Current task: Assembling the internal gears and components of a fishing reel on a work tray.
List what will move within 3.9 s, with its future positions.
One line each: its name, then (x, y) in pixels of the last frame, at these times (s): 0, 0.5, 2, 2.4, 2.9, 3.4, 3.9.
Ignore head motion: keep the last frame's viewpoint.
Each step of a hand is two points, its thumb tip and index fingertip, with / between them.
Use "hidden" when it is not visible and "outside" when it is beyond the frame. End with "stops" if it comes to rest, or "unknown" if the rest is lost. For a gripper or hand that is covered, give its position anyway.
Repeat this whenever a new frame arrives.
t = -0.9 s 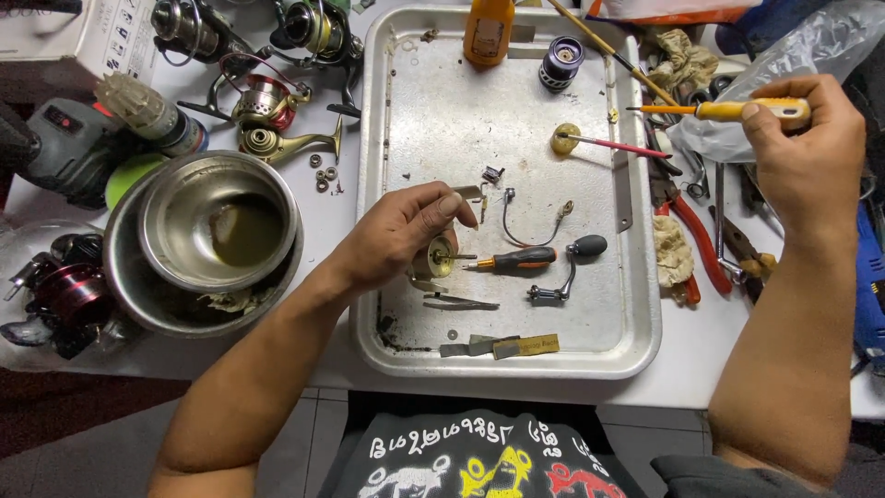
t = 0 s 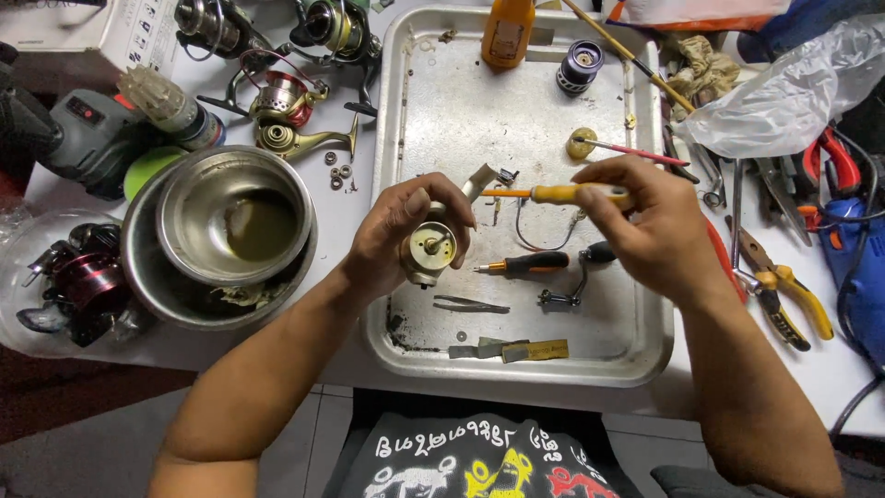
silver fishing reel body: (433, 245) (440, 188) (430, 67) (475, 151) (465, 211) (455, 190) (458, 179)
yellow-handled screwdriver: (564, 195) (490, 272) (463, 266) (496, 281) stops
long steel ring wrench: (737, 214) (737, 214) (737, 214) (737, 214) (808, 168) (884, 119) (693, 126)
clear plastic bag: (785, 94) (785, 94) (785, 94) (785, 94) (785, 94) outside (870, 123)
left hand: (425, 201)/(466, 222) (426, 208)/(445, 135) (407, 60)/(400, 33) (476, 172)/(448, 84) (465, 233)/(425, 106) (458, 213)/(343, 78) (466, 201)/(310, 77)
right hand: (578, 195)/(574, 183) (506, 301)/(501, 268) (423, 359)/(418, 256) (570, 243)/(581, 221) (735, 189)/(755, 198) (880, 114)/(855, 118) (697, 138)/(680, 153)

